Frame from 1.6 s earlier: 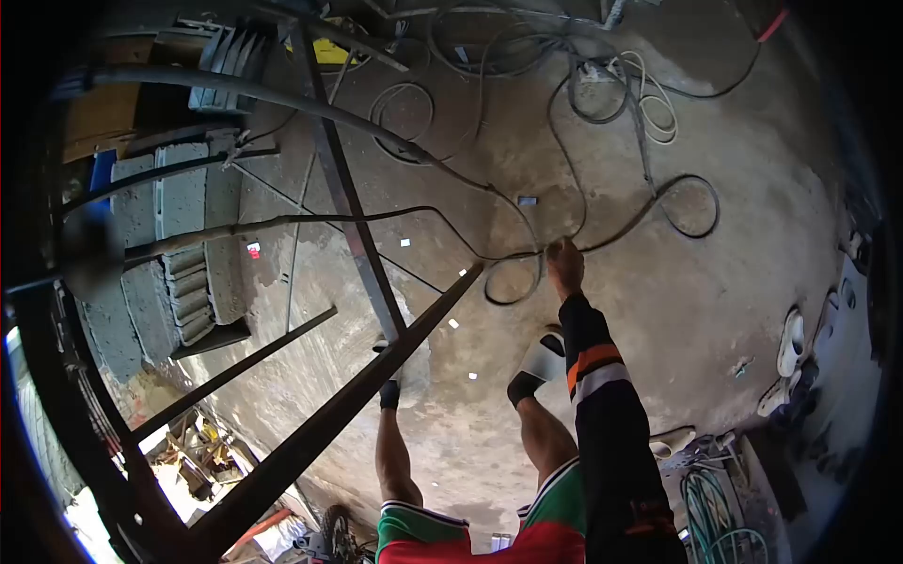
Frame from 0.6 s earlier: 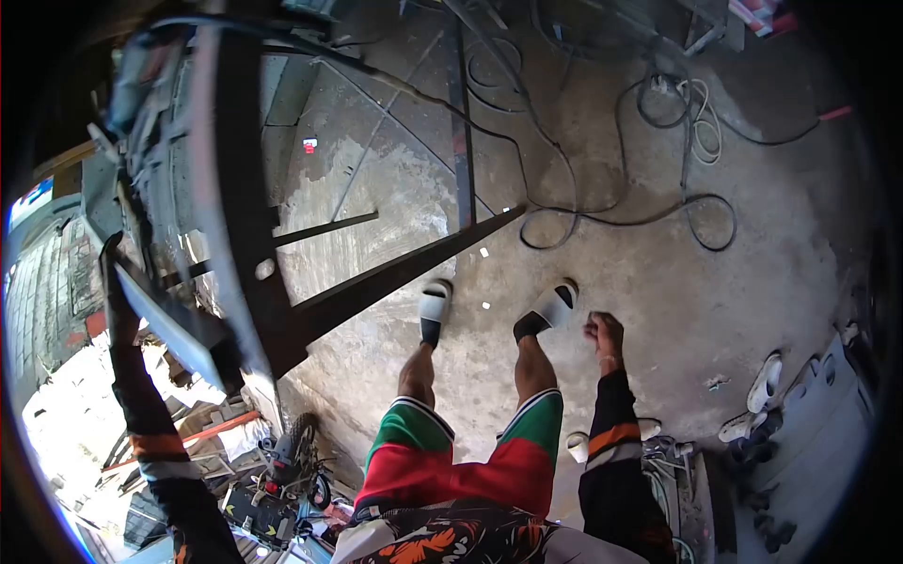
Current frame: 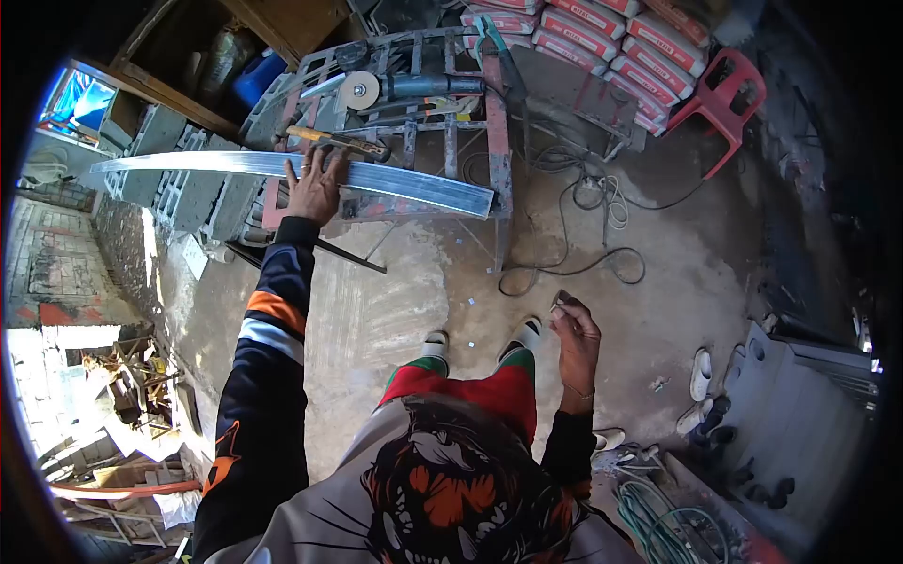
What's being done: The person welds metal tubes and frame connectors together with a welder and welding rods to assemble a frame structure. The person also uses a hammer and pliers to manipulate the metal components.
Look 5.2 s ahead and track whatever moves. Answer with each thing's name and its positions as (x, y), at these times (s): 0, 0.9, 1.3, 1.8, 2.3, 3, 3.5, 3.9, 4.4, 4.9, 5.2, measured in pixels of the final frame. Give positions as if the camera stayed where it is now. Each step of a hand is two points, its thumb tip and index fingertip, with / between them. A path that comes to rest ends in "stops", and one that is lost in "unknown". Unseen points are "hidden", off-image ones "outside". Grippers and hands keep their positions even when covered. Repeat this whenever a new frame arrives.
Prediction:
long galvanized rectangular metal tube: (289, 165) (319, 172) (314, 174) (311, 175) (333, 151) (356, 126) (356, 143) stops
small U-shaped metal connector: (559, 305) (528, 238) (498, 224) (494, 221) (500, 209) (510, 193) (503, 204) stops
left hand: (329, 181)/(342, 147) (345, 186)/(365, 181) (348, 188)/(366, 182) (349, 189)/(368, 182) (347, 195)/(365, 167) (352, 175)/(358, 154) (355, 188)/(367, 165) (362, 196)/(367, 164) stops
right hand: (560, 313)/(560, 307) (529, 242)/(522, 229) (499, 224)/(497, 215) (494, 222)/(499, 214) (492, 228)/(505, 202) (496, 223)/(507, 177) (492, 234)/(506, 194) stops

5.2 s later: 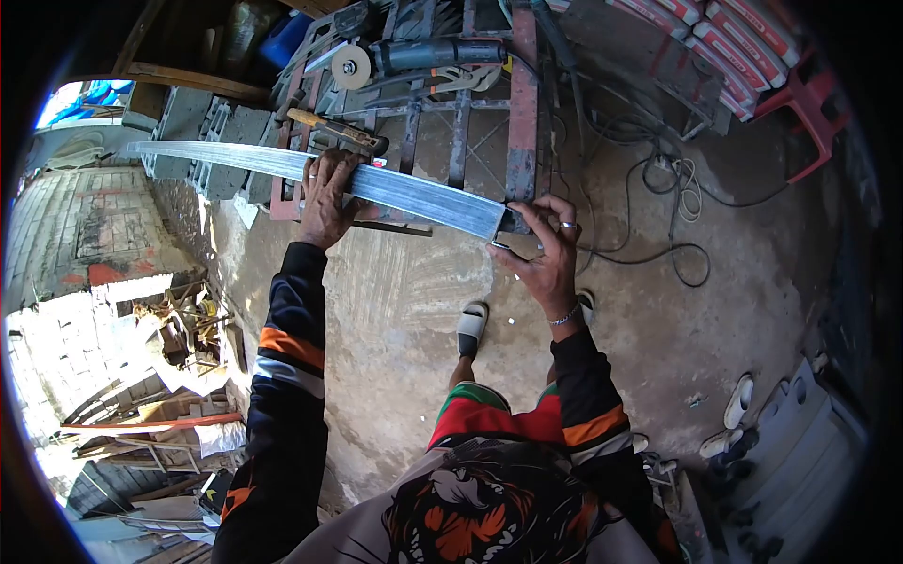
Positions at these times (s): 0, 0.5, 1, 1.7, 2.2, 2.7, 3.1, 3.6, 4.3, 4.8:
left hand: (360, 199)/(359, 156) (383, 236)/(371, 220) (484, 240)/(495, 243) stops

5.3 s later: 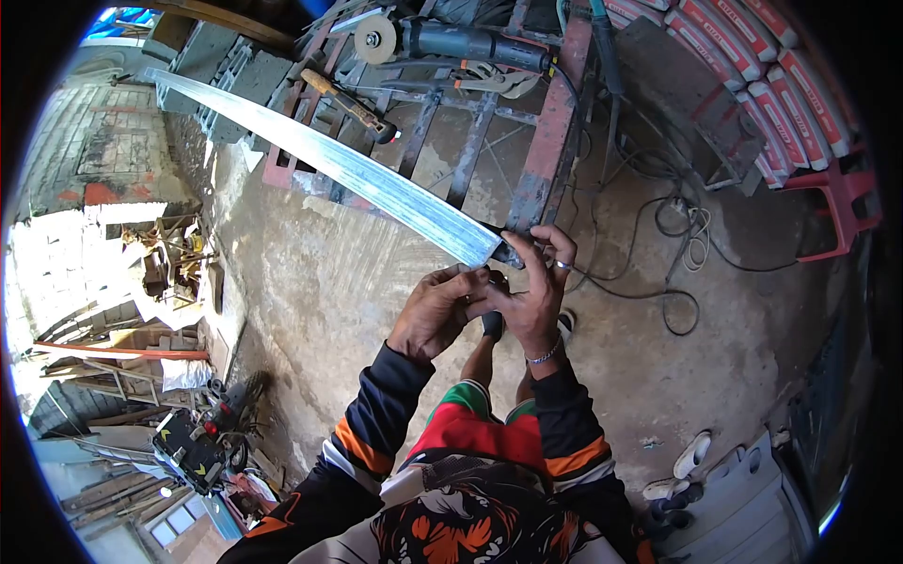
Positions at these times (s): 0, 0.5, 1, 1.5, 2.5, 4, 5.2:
teal electrode holder with welding rod: (591, 10) (591, 10) (591, 10) (591, 10) (591, 10) (595, 8) (698, 165)
right hand: (488, 280)/(510, 237) (485, 280)/(510, 237) (485, 280)/(510, 237) (485, 278)/(510, 235) (487, 277)/(510, 235) (600, 25)/(622, 21) (658, 173)/(674, 159)

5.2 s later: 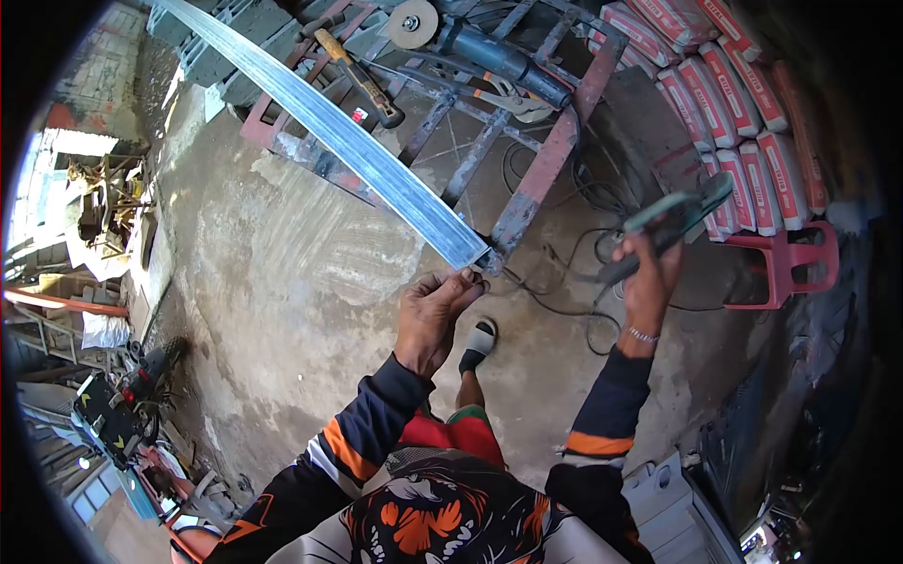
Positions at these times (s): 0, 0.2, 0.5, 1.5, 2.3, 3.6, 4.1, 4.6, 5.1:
teal electrode holder with welding rod: (670, 223) (586, 248) (553, 241) (566, 266) (609, 443) (582, 464) stops
right hand: (638, 223)/(653, 214) (538, 268)/(559, 249) (503, 263)/(525, 246) (521, 270)/(544, 259) (599, 464)/(618, 419) (576, 489)/(602, 452) (579, 483)/(613, 448) stops

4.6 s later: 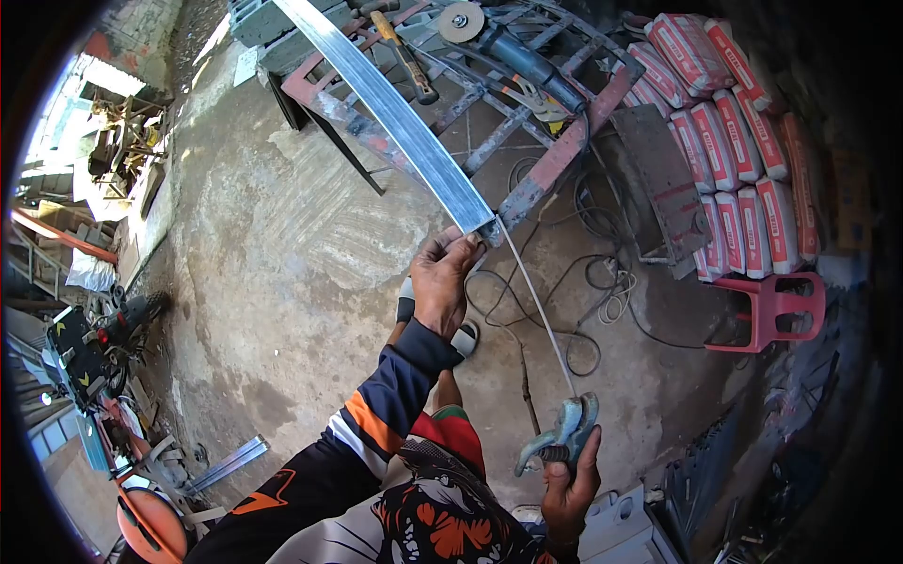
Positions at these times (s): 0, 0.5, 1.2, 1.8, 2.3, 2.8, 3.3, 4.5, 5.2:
right hand: (559, 464)/(597, 429) (557, 464)/(594, 427) (558, 463)/(593, 426) (560, 465)/(595, 427) (555, 465)/(584, 429) (558, 462)/(597, 423) (560, 464)/(599, 428) (560, 456)/(594, 417) (545, 460)/(575, 428)

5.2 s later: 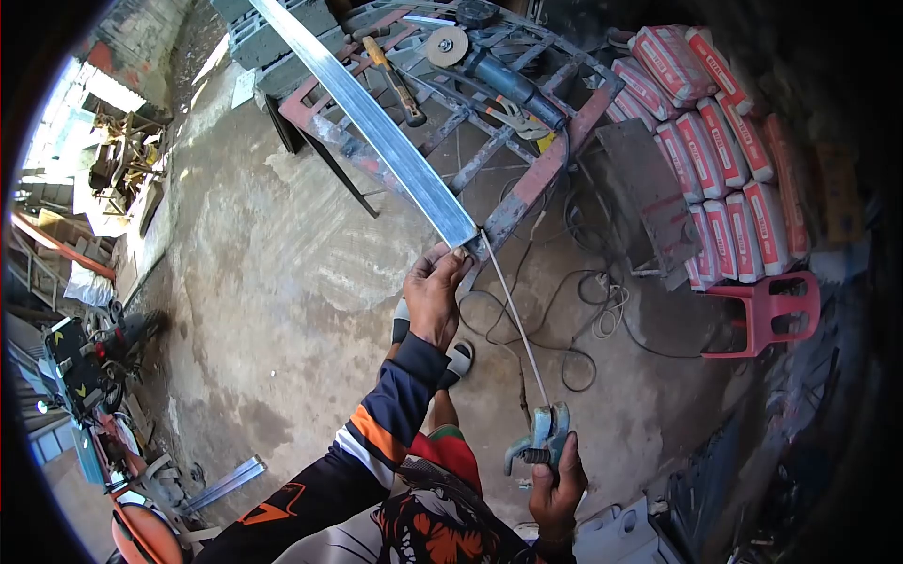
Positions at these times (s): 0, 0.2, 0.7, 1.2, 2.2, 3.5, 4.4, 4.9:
teal electrode holder with welding rod: (545, 440) (544, 439) (541, 437) (558, 438) (533, 439) (549, 435) (542, 442) (525, 441)
right hand: (538, 466)/(566, 433) (537, 466)/(567, 432) (536, 464)/(566, 429) (549, 463)/(578, 427) (528, 463)/(554, 432) (538, 462)/(562, 427) (537, 466)/(563, 438) (527, 467)/(545, 439)

